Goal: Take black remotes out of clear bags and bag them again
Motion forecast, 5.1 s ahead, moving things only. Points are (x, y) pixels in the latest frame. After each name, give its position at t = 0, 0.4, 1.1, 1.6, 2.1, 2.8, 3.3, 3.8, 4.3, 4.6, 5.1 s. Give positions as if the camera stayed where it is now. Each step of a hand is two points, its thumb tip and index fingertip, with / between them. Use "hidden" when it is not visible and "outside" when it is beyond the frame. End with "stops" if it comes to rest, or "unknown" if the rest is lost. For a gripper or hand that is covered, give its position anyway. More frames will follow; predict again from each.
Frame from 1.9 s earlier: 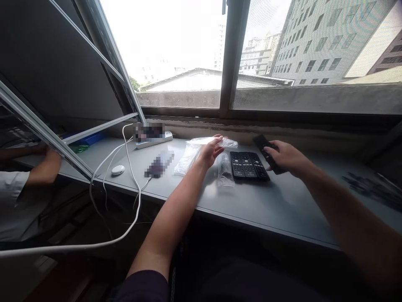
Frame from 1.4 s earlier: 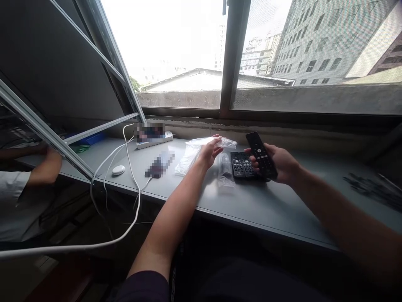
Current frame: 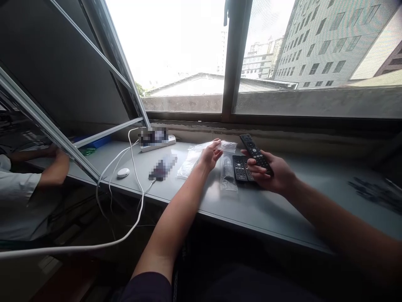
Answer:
right hand: (257, 152)/(247, 150) (258, 148)/(251, 150) (250, 156)/(252, 147) (249, 158)/(256, 151) (247, 158)/(250, 151) (261, 148)/(253, 152) (256, 151)/(250, 152) (255, 151)/(250, 152) (247, 160)/(250, 153) (246, 159)/(252, 154) (247, 161)/(250, 157)

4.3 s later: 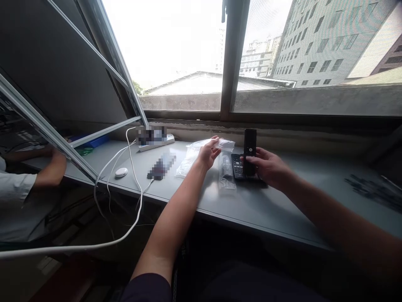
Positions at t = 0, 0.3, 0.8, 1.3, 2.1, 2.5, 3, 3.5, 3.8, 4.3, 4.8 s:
black remote control: (250, 153) (253, 154) (253, 158) (243, 163) (247, 154) (242, 156) stops
clear plastic bag: (214, 143) (214, 143) (215, 143) (214, 143) (201, 140) (209, 140) (211, 140) (210, 140) (211, 138) (213, 138) (211, 140)
left hand: (218, 139)/(218, 135) (219, 139)/(218, 135) (218, 139)/(218, 136) (218, 139)/(218, 135) (207, 135)/(202, 130) (224, 137)/(225, 134) (224, 138)/(225, 134) (222, 138)/(223, 135) (226, 139)/(226, 138) (230, 140)/(229, 138) (226, 138)/(230, 139)
right hand: (245, 158)/(249, 151) (245, 157)/(250, 152) (246, 159)/(249, 155) (244, 161)/(241, 160) (248, 152)/(248, 149) (243, 156)/(241, 151) stops

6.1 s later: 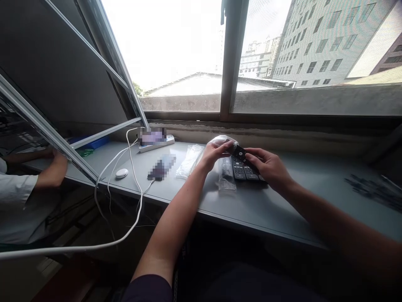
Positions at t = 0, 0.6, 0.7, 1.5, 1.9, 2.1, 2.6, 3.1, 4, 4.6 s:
black remote control: (242, 156) (242, 155) (242, 155) (238, 150) (232, 145) (231, 145) (233, 145) (232, 144) (226, 140) (222, 141)
left hand: (233, 141)/(232, 143) (237, 147)/(237, 148) (236, 146)/(237, 147) (228, 138)/(228, 141) (231, 141)/(231, 144) (235, 144)/(236, 147) (228, 138)/(227, 140) (222, 135)/(221, 137) (218, 135)/(216, 136) (226, 140)/(226, 140)
right hand: (245, 155)/(242, 152) (244, 155)/(242, 153) (244, 155)/(243, 153) (245, 154)/(246, 152) (247, 153)/(249, 150) (247, 153)/(249, 150) (248, 153)/(251, 150) (248, 153)/(251, 150) (250, 151)/(249, 149) (246, 152)/(243, 151)

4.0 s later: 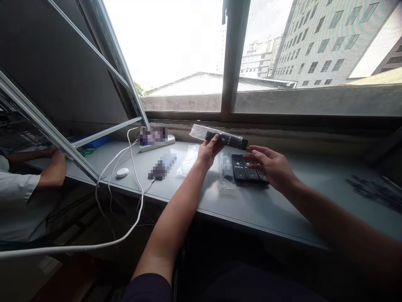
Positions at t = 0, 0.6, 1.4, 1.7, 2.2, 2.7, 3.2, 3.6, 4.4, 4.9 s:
black remote control: (227, 140) (222, 141) (216, 138) (228, 143) (234, 147) (229, 149) (230, 144) (237, 150) (237, 149) (215, 157)
clear plastic bag: (217, 136) (222, 140) (224, 141) (231, 146) (237, 149) (233, 151) (237, 149) (245, 157) (239, 154) (215, 162)
left hand: (218, 135)/(217, 136) (226, 140)/(226, 140) (226, 140)/(226, 141) (238, 149)/(237, 150) (232, 142)/(233, 149) (225, 135)/(231, 143) (228, 140)/(230, 139) (234, 147)/(237, 140) (230, 140)/(234, 145) (216, 149)/(209, 141)
right hand: (251, 151)/(249, 149) (247, 152)/(243, 151) (253, 148)/(255, 144) (242, 155)/(243, 162) (249, 150)/(251, 156) (245, 163)/(242, 163) (256, 144)/(240, 154) (248, 155)/(240, 165) (240, 160)/(240, 151) (243, 155)/(242, 155)

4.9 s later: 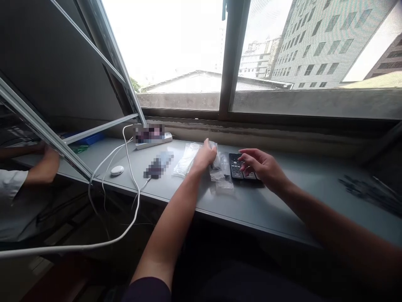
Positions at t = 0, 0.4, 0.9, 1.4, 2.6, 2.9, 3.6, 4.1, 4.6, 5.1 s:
black remote control: (213, 156) (214, 163) stops
clear plastic bag: (213, 161) (212, 168) stops
clear plastic bag: hidden hidden hidden hidden (191, 152) (229, 138) (227, 141) (234, 149) (223, 143) (223, 146)
left hand: (214, 147)/(207, 140) (217, 154)/(214, 151) (214, 152)/(209, 149) (194, 154)/(195, 153) (192, 151)/(193, 150) (226, 137)/(225, 141) (218, 133)/(224, 133) (208, 128)/(224, 135) (205, 135)/(208, 133) (203, 131)/(219, 135)
right hand: (241, 154)/(239, 154) (241, 155)/(240, 156) (241, 156)/(239, 155) (243, 154)/(241, 153) (242, 155)/(240, 156) (240, 156)/(239, 154) (241, 155)/(243, 160) (244, 152)/(249, 157) (242, 155)/(245, 154) (246, 155)/(243, 154)

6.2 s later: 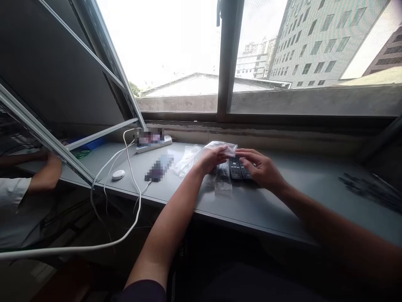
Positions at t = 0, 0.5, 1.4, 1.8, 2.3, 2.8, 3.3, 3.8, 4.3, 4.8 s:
clear plastic bag: (218, 148) (217, 147) (221, 149) (221, 148) (224, 149) (226, 149) (229, 150) (230, 149) (224, 148) (223, 151)
left hand: (228, 146)/(229, 148) (228, 143)/(228, 148) (234, 147)/(234, 151) (235, 149)/(236, 152) (227, 144)/(233, 150) (219, 138)/(229, 144) (218, 137)/(228, 141) (219, 138)/(228, 141) (213, 137)/(223, 138) (199, 136)/(206, 135)
right hand: (240, 160)/(233, 156) (241, 158)/(235, 150) (239, 162)/(232, 157) (237, 165)/(229, 159) (236, 166)/(231, 159) (236, 166)/(229, 160) (235, 168)/(229, 158) (234, 169)/(228, 158) (234, 171)/(227, 158) (233, 172)/(226, 160)

